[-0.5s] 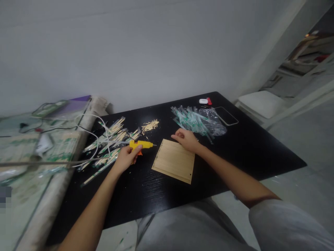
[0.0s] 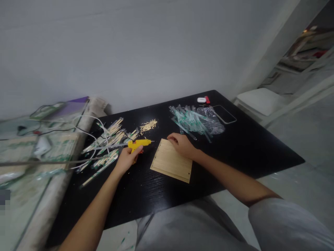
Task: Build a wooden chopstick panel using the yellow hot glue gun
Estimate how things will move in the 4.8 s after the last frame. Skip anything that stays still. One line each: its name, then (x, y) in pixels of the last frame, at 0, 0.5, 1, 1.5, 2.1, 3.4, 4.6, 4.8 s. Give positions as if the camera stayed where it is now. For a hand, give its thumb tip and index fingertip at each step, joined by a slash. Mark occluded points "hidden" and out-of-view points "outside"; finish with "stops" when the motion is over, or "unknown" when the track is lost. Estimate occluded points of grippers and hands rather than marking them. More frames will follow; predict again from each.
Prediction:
yellow hot glue gun: (138, 144) (138, 145) (140, 147) (140, 146) (140, 146) (149, 149) (146, 147) (140, 138)
left hand: (143, 146)/(142, 153) (143, 146)/(141, 155) (143, 146)/(139, 157) (143, 146)/(139, 155) (143, 145)/(143, 155) (152, 151)/(151, 153) (149, 149)/(147, 155) (145, 138)/(145, 149)
right hand: (170, 140)/(167, 140) (169, 142)/(166, 142) (166, 142)/(169, 141) (162, 150)/(170, 144) (163, 154)/(168, 143) (163, 155)/(166, 153) (165, 152)/(168, 150) (167, 146)/(169, 145)

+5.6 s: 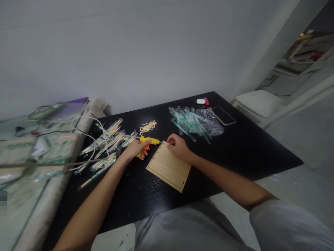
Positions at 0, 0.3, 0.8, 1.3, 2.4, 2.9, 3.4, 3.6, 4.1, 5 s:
yellow hot glue gun: (148, 142) (145, 145) (139, 152) (135, 159) (135, 153) (134, 155) stops
left hand: (154, 140)/(148, 151) (153, 144)/(144, 154) (145, 151)/(137, 162) (140, 158)/(130, 168) (139, 154)/(132, 165) (139, 156)/(132, 167) stops

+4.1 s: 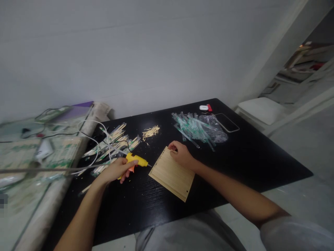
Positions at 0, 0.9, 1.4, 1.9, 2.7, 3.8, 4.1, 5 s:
yellow hot glue gun: (135, 160) (137, 162) (136, 160) (137, 161) (139, 163) (143, 156) (141, 155) (140, 157)
left hand: (140, 162)/(130, 173) (141, 163)/(133, 174) (140, 162)/(131, 175) (142, 160)/(132, 173) (143, 163)/(133, 176) (147, 154)/(137, 168) (145, 153)/(136, 169) (143, 156)/(135, 171)

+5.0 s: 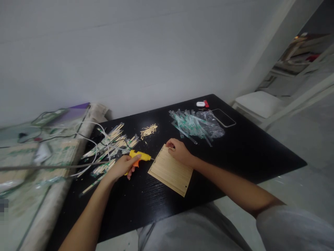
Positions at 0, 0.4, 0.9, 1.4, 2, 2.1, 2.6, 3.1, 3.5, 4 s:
yellow hot glue gun: (138, 156) (138, 156) (138, 157) (138, 157) (140, 156) (140, 156) (136, 163) (136, 162) (138, 159) (144, 151)
left hand: (142, 154)/(134, 170) (142, 156)/(133, 170) (142, 157)/(133, 171) (142, 156)/(133, 171) (143, 154)/(135, 170) (144, 155)/(135, 170) (140, 163)/(131, 175) (140, 163)/(130, 174) (142, 160)/(131, 173) (149, 150)/(142, 161)
right hand: (171, 149)/(167, 147) (171, 149)/(167, 147) (171, 149)/(167, 147) (163, 157)/(161, 160) (161, 162)/(158, 166) (161, 162)/(159, 166) (161, 162)/(160, 166) (162, 162)/(160, 166) (168, 151)/(165, 151) (169, 147)/(166, 148)

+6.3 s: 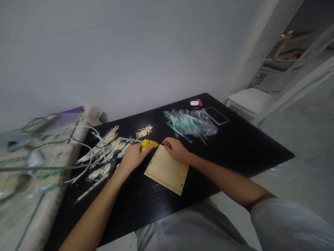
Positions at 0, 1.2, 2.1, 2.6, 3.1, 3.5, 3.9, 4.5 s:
yellow hot glue gun: (149, 144) (140, 155) (136, 153) (136, 154) (136, 158) (136, 158) (135, 162) (130, 157)
left hand: (152, 146)/(144, 154) (143, 156)/(143, 165) (140, 155)/(136, 168) (140, 156)/(137, 166) (139, 160)/(136, 170) (140, 156)/(134, 169) (140, 160)/(133, 173) (134, 155)/(130, 170)
right hand: (166, 146)/(162, 145) (166, 146)/(163, 144) (166, 147)/(164, 148) (161, 152)/(161, 150) (158, 158)/(162, 158) (159, 157)/(162, 158) (158, 158)/(161, 157) (155, 160)/(162, 159)

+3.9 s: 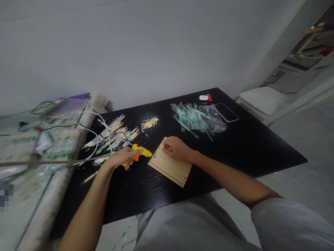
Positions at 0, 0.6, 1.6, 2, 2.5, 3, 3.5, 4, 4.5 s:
yellow hot glue gun: (140, 151) (136, 147) (139, 151) (136, 141) (137, 142) stops
left hand: (145, 150)/(137, 162) (140, 145)/(135, 159) (144, 153)/(136, 164) (140, 143)/(136, 155) (140, 143)/(136, 155) (141, 145)/(138, 152) stops
right hand: (163, 150)/(166, 150) (159, 152)/(166, 152) (162, 139)/(166, 143) (166, 132)/(166, 133) (168, 130)/(169, 130) (167, 131)/(170, 132) stops

